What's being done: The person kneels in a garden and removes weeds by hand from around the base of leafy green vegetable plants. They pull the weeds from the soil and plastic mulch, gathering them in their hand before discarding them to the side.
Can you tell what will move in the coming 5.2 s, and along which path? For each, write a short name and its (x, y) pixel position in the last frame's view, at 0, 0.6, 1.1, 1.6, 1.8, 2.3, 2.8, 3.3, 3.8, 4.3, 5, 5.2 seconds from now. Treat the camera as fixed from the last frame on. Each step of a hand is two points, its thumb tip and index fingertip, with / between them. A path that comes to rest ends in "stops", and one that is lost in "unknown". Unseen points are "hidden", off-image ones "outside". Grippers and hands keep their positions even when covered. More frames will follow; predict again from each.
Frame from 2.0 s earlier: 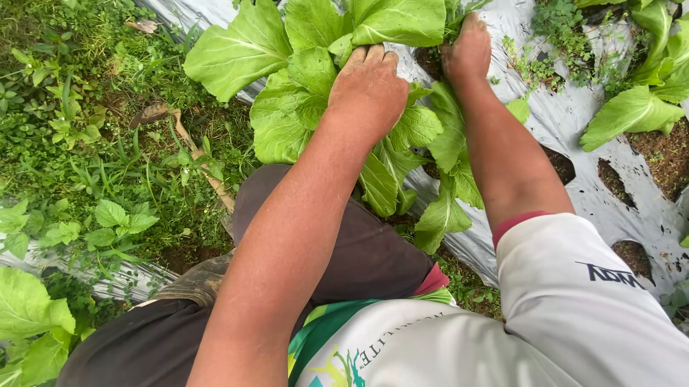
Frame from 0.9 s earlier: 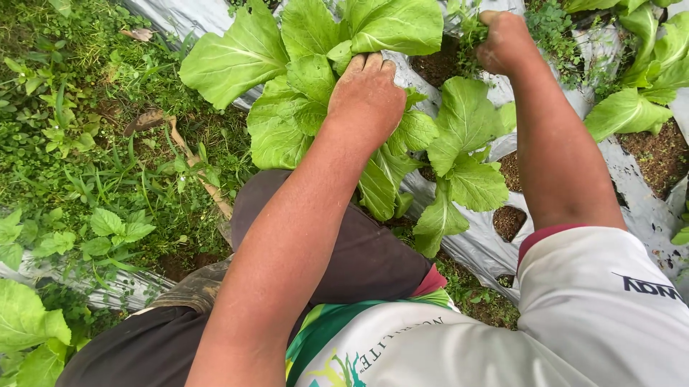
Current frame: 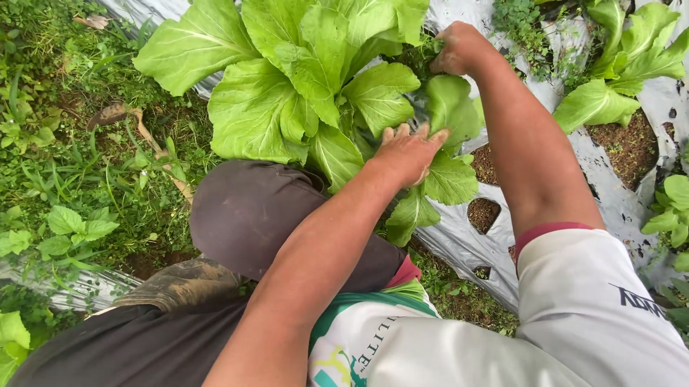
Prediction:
bunch of leafy green weeds: (426, 52) (416, 65) (426, 40) (410, 51) (415, 45) (429, 30) (412, 57) (432, 42) (423, 65) (408, 51) (435, 24) (431, 27)
left hand: (412, 163)/(447, 129) (428, 185)/(454, 174) (427, 185)/(448, 171) (425, 179)/(443, 168) (421, 183)/(440, 168) (420, 183)/(441, 167) (419, 183)/(436, 168) (424, 179)/(436, 170) (419, 179)/(437, 166) stops
right hand: (426, 72)/(439, 45) (425, 84)/(414, 59) (442, 58)/(438, 30) (440, 70)/(427, 69) (431, 81)/(407, 55) (433, 54)/(439, 30) (434, 73)/(418, 59) (437, 67)/(435, 65) (442, 77)/(423, 55) (433, 66)/(422, 55) (425, 52)/(449, 29) (428, 53)/(443, 37)

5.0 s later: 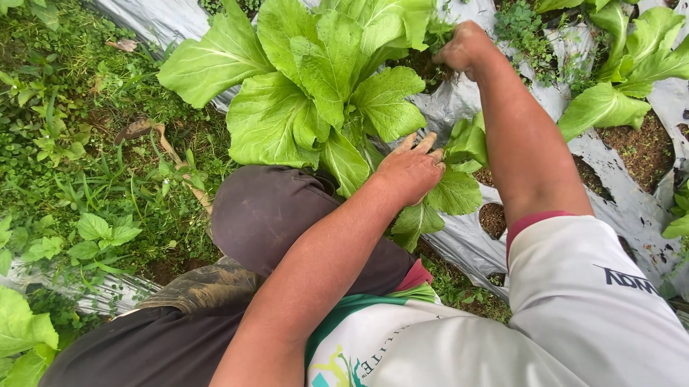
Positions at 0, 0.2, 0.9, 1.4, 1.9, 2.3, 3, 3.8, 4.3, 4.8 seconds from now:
bunch of leafy green weeds: (438, 34) (435, 38) (426, 33) (430, 31) (434, 28) (458, 2) (12, 149) (75, 199) hidden hidden
left hand: (424, 177)/(440, 168) (426, 181)/(444, 169) (425, 187)/(442, 172) (424, 189)/(439, 174) (424, 189)/(441, 173) (414, 186)/(449, 164) outside outside (86, 239)/(68, 230) (72, 261)/(48, 235)
right hand: (429, 60)/(452, 38) (433, 61)/(447, 46) (417, 55)/(429, 45) (425, 67)/(415, 71) (433, 50)/(431, 39) outside (80, 139)/(93, 161) (101, 211)/(112, 208) (197, 154)/(176, 125) (513, 94)/(504, 86)

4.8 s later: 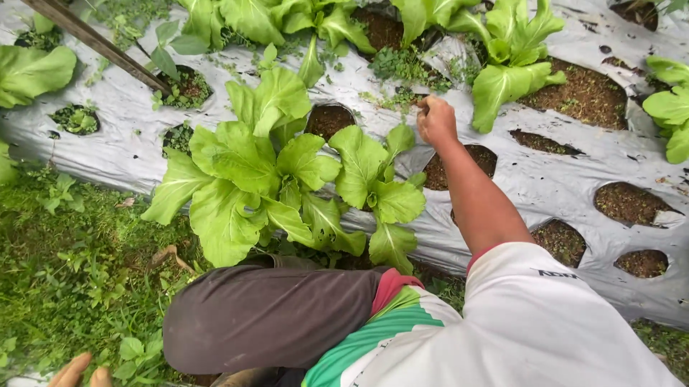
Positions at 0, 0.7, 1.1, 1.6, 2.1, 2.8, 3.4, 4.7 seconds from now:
bunch of small thin-stemmed weeds: (398, 100) (390, 96) (381, 96) (377, 96) (379, 98) (378, 93) (374, 90) (381, 89)
left hand: (102, 369)/(83, 353) (312, 214)/(315, 202) (331, 198)/(336, 183) (329, 195)/(333, 181) (335, 188)/(339, 177) (341, 186)/(344, 174) (343, 180)/(341, 167) (321, 178)/(325, 168)
right hand: (427, 110)/(418, 106) (406, 92)/(399, 106) (397, 102)/(395, 107) (397, 103)/(394, 101) (398, 102)/(396, 103) (390, 100)/(391, 101) stops

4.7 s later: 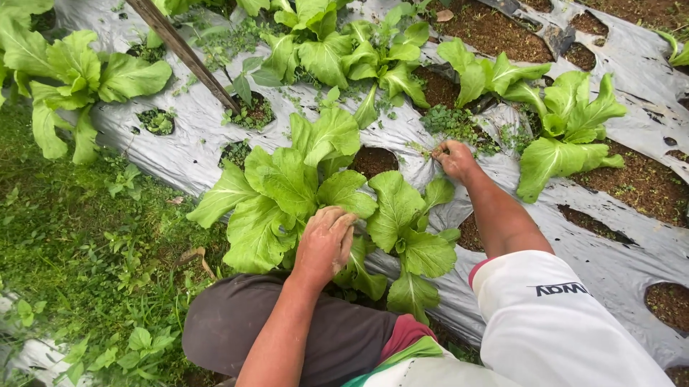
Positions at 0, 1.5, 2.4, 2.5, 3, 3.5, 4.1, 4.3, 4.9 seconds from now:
bunch of small thin-stemmed weeds: (424, 151) (424, 148) (452, 144) (450, 144) (430, 144) (411, 145) (443, 151) (449, 150) (458, 154)
left hand: (350, 227)/(356, 219) (340, 242)/(349, 232) (349, 239)/(356, 232) (352, 238)/(359, 231) (345, 233)/(352, 223) (333, 227)/(337, 220) (346, 240)/(351, 232) (346, 238)/(353, 231) (357, 243)/(364, 237)
right hand: (431, 160)/(433, 159) (429, 151)/(424, 144) (455, 144)/(460, 138) (453, 145)/(451, 129) (388, 155)/(396, 159) (414, 149)/(411, 148) (457, 163)/(456, 156) (448, 148)/(450, 146) (458, 149)/(465, 140)

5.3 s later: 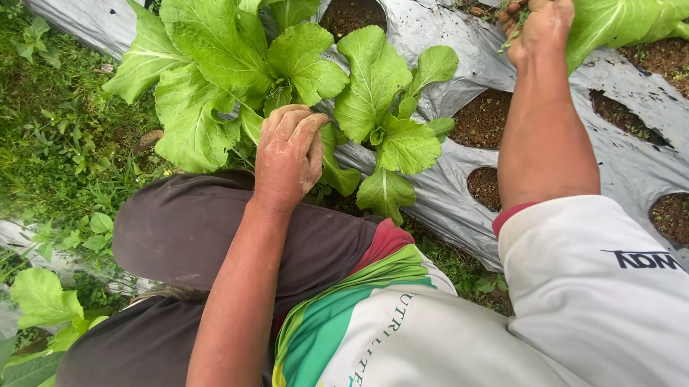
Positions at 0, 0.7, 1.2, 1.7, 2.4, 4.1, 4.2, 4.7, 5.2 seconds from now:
bunch of small thin-stemmed weeds: (510, 20) (502, 17) hidden hidden (504, 20) hidden (518, 0) outside outside
left hand: (315, 127)/(325, 117) (335, 131)/(343, 123) (348, 147)/(356, 136) (357, 146)/(365, 138) (355, 147)/(365, 141) (349, 130)/(357, 123) (349, 131)/(356, 123) (345, 138)/(355, 127) (326, 121)/(331, 112)
right hand: (536, 1)/outside (504, 26)/(516, 4) (529, 18)/(527, 18) (541, 0)/(531, 1) (520, 4)/(524, 5) unknown

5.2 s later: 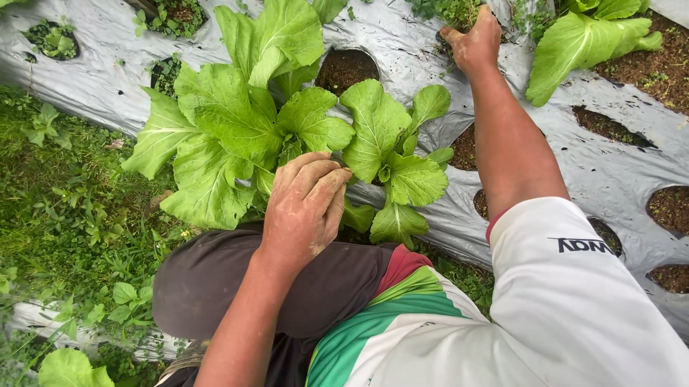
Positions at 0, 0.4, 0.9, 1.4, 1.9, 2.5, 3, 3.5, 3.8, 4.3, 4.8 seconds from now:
bunch of small thin-stemmed weeds: (461, 12) (478, 18) (514, 3) outside outside outside outside outside outside outside outside
left hand: (344, 180)/(348, 172) (317, 173)/(320, 164) (308, 171)/(314, 162) (311, 170)/(314, 162) (316, 172)/(320, 163) (320, 165)/(325, 156) (309, 173)/(315, 165) (318, 170)/(322, 160) (316, 172)/(319, 166) (322, 171)/(323, 163) (329, 174)/(331, 165)
right hand: (443, 31)/(470, 22) (468, 32)/(487, 16) (504, 19)/(526, 4) (480, 18)/outside (448, 21)/outside outside (487, 16)/outside outside (479, 18)/(500, 0) (452, 11)/(465, 1) outside

